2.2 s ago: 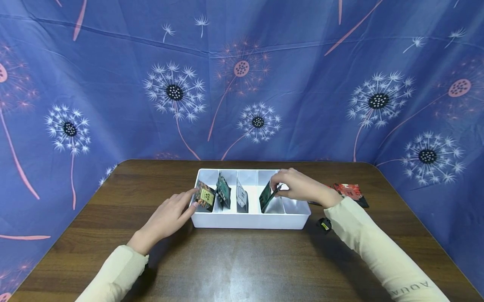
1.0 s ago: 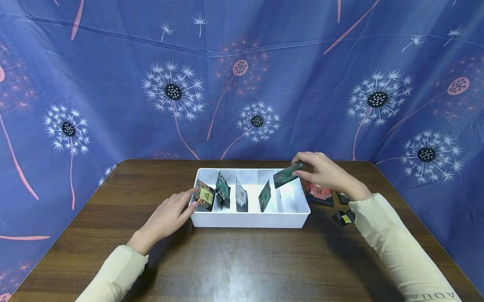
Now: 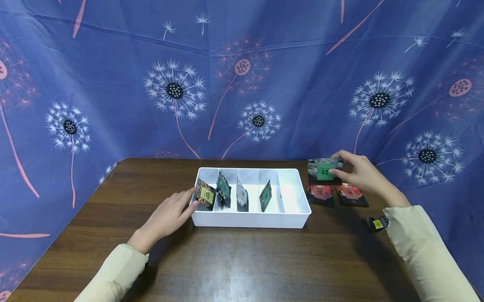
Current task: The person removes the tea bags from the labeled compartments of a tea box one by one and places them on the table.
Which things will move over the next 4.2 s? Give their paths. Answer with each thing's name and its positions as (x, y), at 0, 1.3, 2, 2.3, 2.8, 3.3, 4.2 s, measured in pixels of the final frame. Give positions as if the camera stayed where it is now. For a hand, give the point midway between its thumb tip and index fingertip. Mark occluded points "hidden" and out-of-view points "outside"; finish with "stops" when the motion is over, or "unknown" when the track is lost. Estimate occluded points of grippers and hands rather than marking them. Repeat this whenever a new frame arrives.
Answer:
green and grey tea bag: (324, 171) (327, 206) (325, 214) (324, 217) (323, 218) (324, 221) (317, 219)
right hand: (336, 168) (335, 200) (334, 207) (333, 208) (333, 210) (334, 211) (327, 195)

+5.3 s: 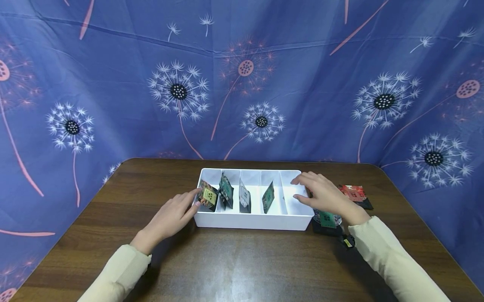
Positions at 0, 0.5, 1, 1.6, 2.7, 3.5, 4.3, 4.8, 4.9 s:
green and black tea bag: (268, 197) (268, 197) (268, 197) (268, 197) (271, 200) (275, 187) (294, 177) (314, 180) (320, 180)
right hand: (299, 192) (286, 191) (277, 187) (274, 191) (277, 193) (283, 179) (306, 168) (328, 170) (333, 172)

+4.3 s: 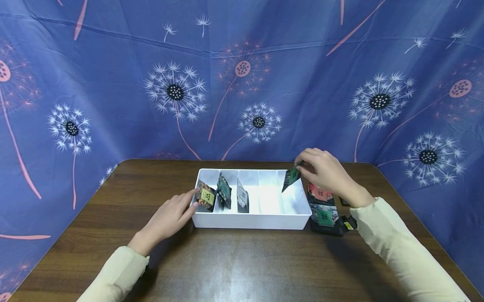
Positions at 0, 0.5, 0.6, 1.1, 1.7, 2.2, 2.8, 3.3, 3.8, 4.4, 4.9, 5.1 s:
green and black tea bag: (291, 177) (311, 179) (317, 180) (335, 189) (352, 204) (358, 212) (360, 219) (359, 224) stops
right hand: (303, 168) (325, 170) (330, 171) (349, 182) (366, 198) (369, 206) (367, 210) (367, 213) (365, 208) (348, 198) (330, 193) (321, 192)

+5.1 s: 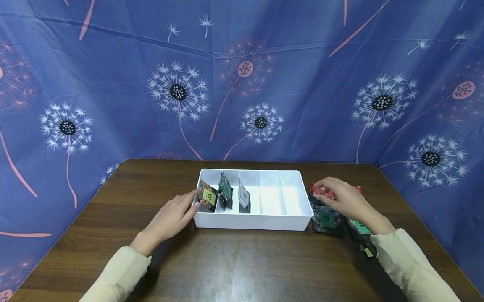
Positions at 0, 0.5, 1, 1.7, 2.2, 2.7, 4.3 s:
right hand: (322, 193) (299, 192) (276, 195) (255, 197) (248, 195) (246, 195) (251, 195)

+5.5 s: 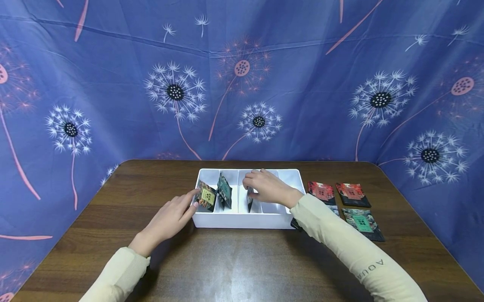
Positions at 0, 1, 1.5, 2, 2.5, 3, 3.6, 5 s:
white and grey tea bag: (250, 199) (251, 182) (261, 176) (279, 179) (301, 181) (322, 182) (332, 202) (331, 244)
right hand: (253, 195) (255, 177) (265, 172) (284, 175) (309, 175) (329, 178) (335, 197) (330, 242)

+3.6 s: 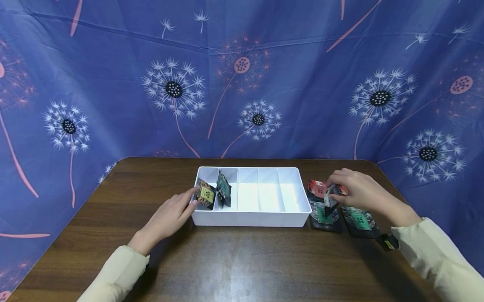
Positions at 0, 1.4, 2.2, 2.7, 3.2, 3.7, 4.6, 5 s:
white and grey tea bag: (331, 200) (330, 242) (329, 249) stops
right hand: (335, 195) (329, 240) (326, 253) (324, 255) (323, 242) (322, 222) (306, 186) (301, 181)

